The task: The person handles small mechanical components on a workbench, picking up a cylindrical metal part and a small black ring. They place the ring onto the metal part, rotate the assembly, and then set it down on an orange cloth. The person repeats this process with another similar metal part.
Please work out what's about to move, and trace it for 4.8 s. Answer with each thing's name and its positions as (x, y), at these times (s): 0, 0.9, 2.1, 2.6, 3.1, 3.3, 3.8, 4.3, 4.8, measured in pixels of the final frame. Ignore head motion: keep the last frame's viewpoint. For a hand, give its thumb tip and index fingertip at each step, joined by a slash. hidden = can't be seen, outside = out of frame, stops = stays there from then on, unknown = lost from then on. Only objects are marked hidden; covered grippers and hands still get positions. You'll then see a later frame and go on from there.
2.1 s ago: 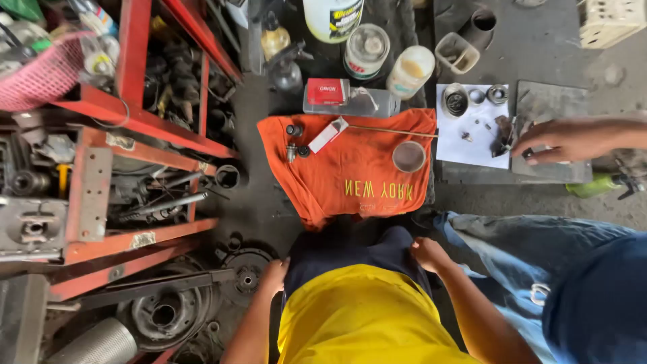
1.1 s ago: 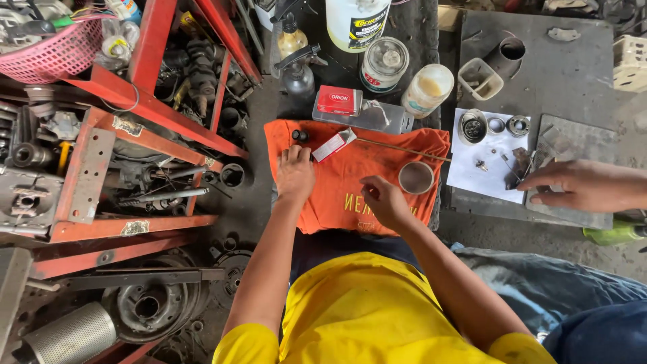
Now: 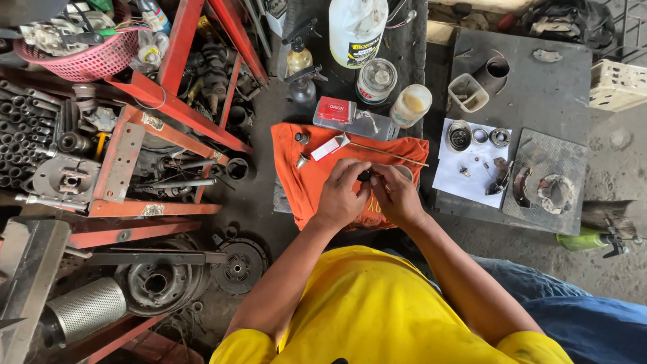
small black cylindrical part with ring: (365, 175) (367, 181) (378, 194) (377, 193) (380, 191) (377, 189) (370, 187) (366, 198) (363, 195)
left hand: (367, 180)/(370, 162) (371, 186)/(367, 171) (380, 203)/(381, 182) (382, 201)/(379, 183) (384, 193)/(382, 182) (383, 190)/(379, 179) (379, 191)/(373, 177) (369, 200)/(367, 190) (370, 198)/(365, 188)
right hand: (375, 178)/(372, 166) (376, 189)/(376, 169) (384, 207)/(386, 186) (385, 205)/(386, 183) (393, 197)/(397, 178) (388, 206)/(386, 187) (393, 207)/(388, 186) (376, 218)/(366, 201) (381, 216)/(372, 197)

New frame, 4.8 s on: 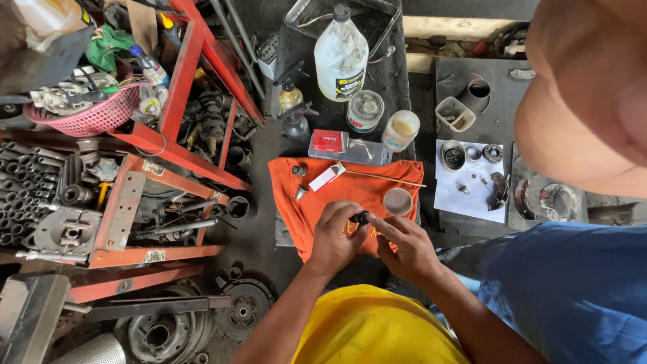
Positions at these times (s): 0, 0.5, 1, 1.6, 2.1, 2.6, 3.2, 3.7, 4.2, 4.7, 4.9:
small black cylindrical part with ring: (360, 217) (364, 224) (365, 235) (360, 241) (357, 229) (317, 227) (308, 235) (307, 222) (278, 185) (302, 168) (303, 170)
left hand: (367, 219)/(361, 210) (361, 221)/(361, 211) (363, 231)/(368, 211) (360, 239)/(365, 216) (361, 230)/(363, 211) (345, 217)/(345, 200) (340, 225)/(346, 207) (337, 216)/(337, 194) (290, 189)/(282, 183) (309, 175)/(308, 167) (310, 175)/(308, 169)
right hand: (380, 237)/(369, 218) (384, 237)/(373, 219) (381, 212)/(376, 204) (373, 218)/(364, 208) (385, 212)/(377, 191) (389, 216)/(384, 207) (357, 209)/(347, 199) (366, 207)/(345, 187) (388, 259)/(385, 250) (397, 268)/(395, 257) (397, 271)/(395, 259)

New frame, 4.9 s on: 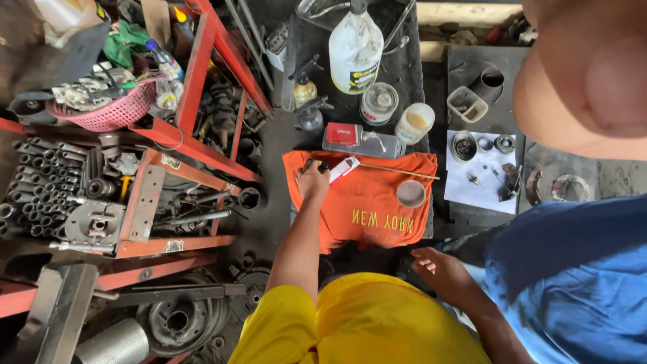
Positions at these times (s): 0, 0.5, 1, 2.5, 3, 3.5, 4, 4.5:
flanged cylindrical metal part: hidden hidden hidden (352, 219) (362, 225) (374, 221) (390, 224) (395, 241)
left hand: (325, 170)/(323, 164) (320, 173)/(321, 168) (315, 179)/(313, 174) (347, 219)/(346, 207) (355, 224)/(358, 214) (368, 221)/(371, 209) (384, 224)/(389, 213) (390, 243)/(394, 236)
right hand: (416, 266)/(413, 255) (410, 265)/(407, 251) (408, 266)/(405, 252) (351, 235)/(353, 208) (371, 229)/(369, 212) (383, 223)/(380, 210) (397, 228)/(395, 215) (402, 243)/(400, 230)

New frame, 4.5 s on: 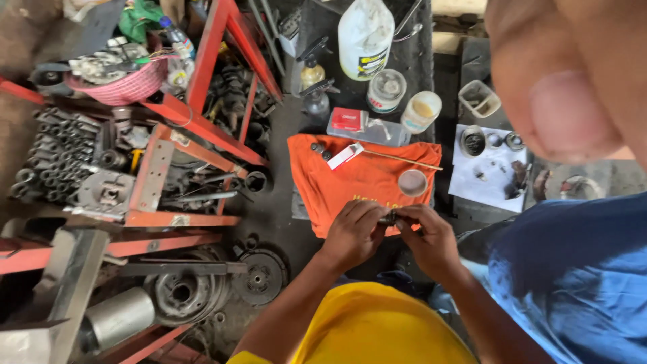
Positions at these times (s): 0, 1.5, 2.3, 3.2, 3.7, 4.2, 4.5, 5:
flanged cylindrical metal part: (390, 217) (393, 218) (397, 226) (384, 222) (386, 222) (382, 221) (380, 220) (372, 222)
left hand: (385, 219)/(389, 212) (385, 218)/(388, 211) (393, 222)/(395, 216) (381, 221)/(383, 211) (376, 219)/(382, 214) (374, 218)/(380, 209) (375, 218)/(375, 207) (371, 222)/(371, 210)
right hand: (398, 222)/(397, 209) (405, 226)/(402, 210) (408, 229)/(410, 213) (388, 231)/(390, 218) (388, 231)/(394, 218) (388, 231)/(393, 217) (394, 229)/(402, 216) (379, 231)/(381, 222)

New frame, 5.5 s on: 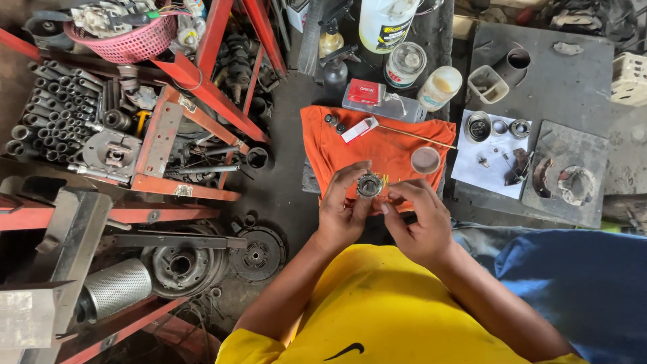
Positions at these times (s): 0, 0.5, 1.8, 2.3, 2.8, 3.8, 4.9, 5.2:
flanged cylindrical metal part: (369, 185) (330, 191) (342, 189) (342, 186) (339, 174) (393, 168) (375, 154) (372, 151)
left hand: (370, 190)/(364, 172) (329, 190)/(326, 177) (338, 192)/(338, 175) (340, 194)/(340, 174) (338, 174)/(338, 161) (401, 183)/(389, 166) (370, 156)/(374, 139) (364, 157)/(371, 134)
right hand: (385, 203)/(389, 187) (335, 200)/(341, 188) (354, 196)/(359, 183) (356, 196)/(358, 184) (357, 198)/(356, 194) (411, 175)/(409, 159) (386, 162)/(383, 148) (380, 162)/(384, 139)

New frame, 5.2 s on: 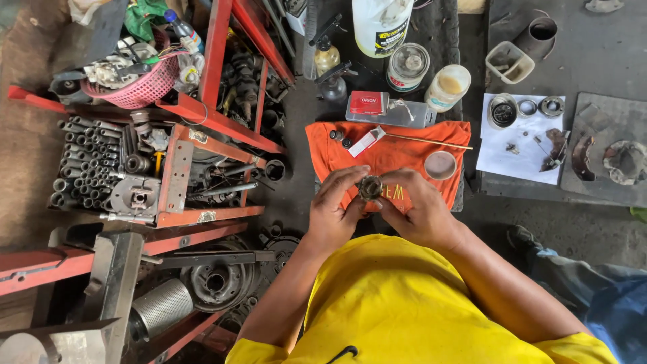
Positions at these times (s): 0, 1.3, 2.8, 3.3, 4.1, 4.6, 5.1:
flanged cylindrical metal part: (370, 187) (392, 195) (458, 209) (462, 211) (463, 219) (462, 217) (466, 227)
left hand: (364, 191)/(366, 170) (386, 199)/(388, 176) (469, 220)/(455, 198) (469, 227)/(462, 207) (465, 222)/(462, 209) (462, 219)/(466, 213) (469, 224)/(481, 223)
right hand: (380, 197)/(381, 175) (443, 223)/(435, 194) (450, 219)/(458, 206) (452, 222)/(459, 211) (449, 226)/(459, 213) (449, 224)/(457, 214) (454, 237)/(461, 227)

